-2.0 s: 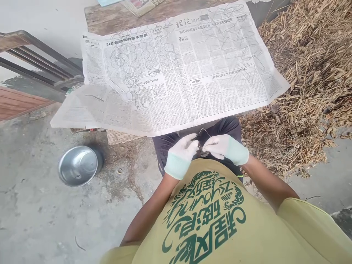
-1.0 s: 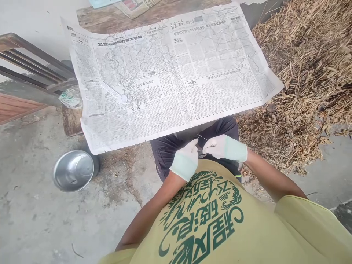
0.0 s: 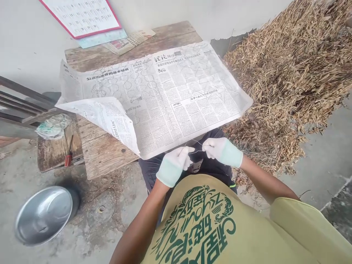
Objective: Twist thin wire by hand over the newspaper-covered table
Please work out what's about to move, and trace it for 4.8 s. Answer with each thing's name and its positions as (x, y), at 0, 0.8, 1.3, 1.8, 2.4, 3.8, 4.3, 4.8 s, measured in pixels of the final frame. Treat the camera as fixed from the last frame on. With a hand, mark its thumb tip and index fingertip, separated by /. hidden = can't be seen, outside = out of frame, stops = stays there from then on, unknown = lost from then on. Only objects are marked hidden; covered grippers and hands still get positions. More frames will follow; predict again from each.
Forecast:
left hand: (189, 146)/(195, 151) (186, 146)/(188, 145) (168, 137)/(166, 127) (142, 142)/(134, 136) (115, 140)/(111, 136) (97, 139)/(97, 134) (100, 136)/(101, 132) (128, 123)/(131, 120)

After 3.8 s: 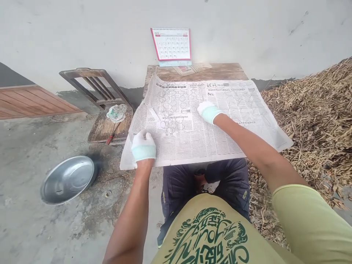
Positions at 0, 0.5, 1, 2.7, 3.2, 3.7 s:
left hand: (148, 133)/(147, 130) (151, 132)/(150, 129) (174, 129)/(176, 126) (140, 125)/(141, 120) (148, 136)/(145, 129) (111, 142)/(116, 142)

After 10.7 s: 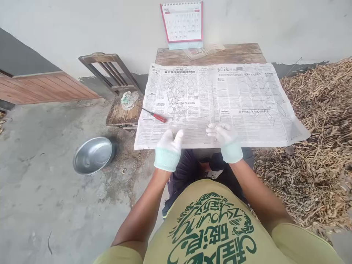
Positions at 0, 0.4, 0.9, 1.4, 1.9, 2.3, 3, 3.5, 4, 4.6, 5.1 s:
thin metal wire: hidden (212, 137) (215, 145) (220, 149) (218, 151) (220, 151) (220, 154) (218, 149) (215, 150) (211, 148) (211, 147)
left hand: (183, 129)/(182, 133) (208, 134)/(210, 137) (212, 135)/(213, 145) (218, 142)/(218, 147) (219, 147)/(217, 151) (216, 146)/(215, 151) (217, 156)/(212, 165) (213, 160)/(214, 168) (218, 165)/(218, 171) (217, 163)/(216, 171) (219, 167)/(220, 172)
right hand: (215, 126)/(215, 129) (224, 131)/(223, 135) (220, 144)/(217, 145) (222, 145)/(217, 152) (220, 146)/(219, 155) (223, 144)/(222, 148) (226, 146)/(223, 149) (231, 155)/(224, 154) (231, 142)/(220, 144) (229, 161)/(222, 158) (226, 156)/(223, 159)

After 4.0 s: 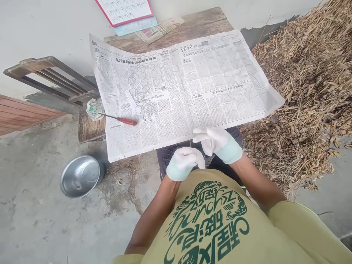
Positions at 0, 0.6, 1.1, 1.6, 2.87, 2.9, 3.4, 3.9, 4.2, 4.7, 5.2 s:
thin metal wire: (191, 141) (187, 140) (187, 139) (189, 142) (190, 143) (190, 143) (190, 142) (192, 145) (194, 143) (200, 141) (197, 141)
left hand: (197, 156)/(200, 161) (196, 154)/(199, 161) (199, 158)/(203, 161) (204, 159)/(205, 163) (194, 153)/(198, 158) (194, 153)/(198, 158) (202, 157)/(203, 164) (207, 153)/(207, 161) (205, 148)/(206, 152) (193, 139)/(195, 135) (189, 134)/(191, 133)
right hand: (205, 129)/(196, 134) (205, 150)/(199, 148) (203, 145)/(202, 148) (197, 146)/(199, 150) (199, 149)/(199, 151) (199, 150)/(199, 152) (200, 152)/(205, 154) (203, 136)/(205, 147) (203, 143)/(203, 147) (206, 141)/(208, 148) (199, 150)/(200, 155)

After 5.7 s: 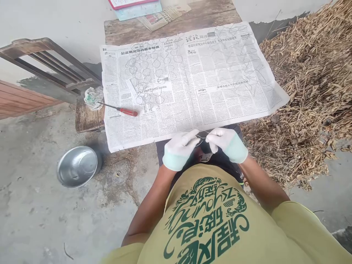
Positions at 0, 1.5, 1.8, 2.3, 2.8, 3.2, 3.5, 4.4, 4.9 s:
thin metal wire: (202, 137) (204, 145) (203, 146) (203, 146) (205, 144) (203, 143) (202, 145) (197, 141) (199, 142)
left hand: (197, 139)/(199, 132) (193, 154)/(192, 158) (190, 153)/(190, 157) (188, 155)/(187, 161) (193, 149)/(193, 151) (193, 142)/(192, 149) (193, 143)/(193, 149) (193, 137)/(193, 143) (193, 141)/(194, 143)
right hand: (208, 137)/(207, 144) (209, 135)/(211, 143) (208, 136)/(210, 143) (207, 137)/(210, 144) (211, 134)/(213, 141) (211, 131)/(208, 135) (210, 131)/(204, 137) (203, 142)/(199, 142) (203, 147)/(205, 150)

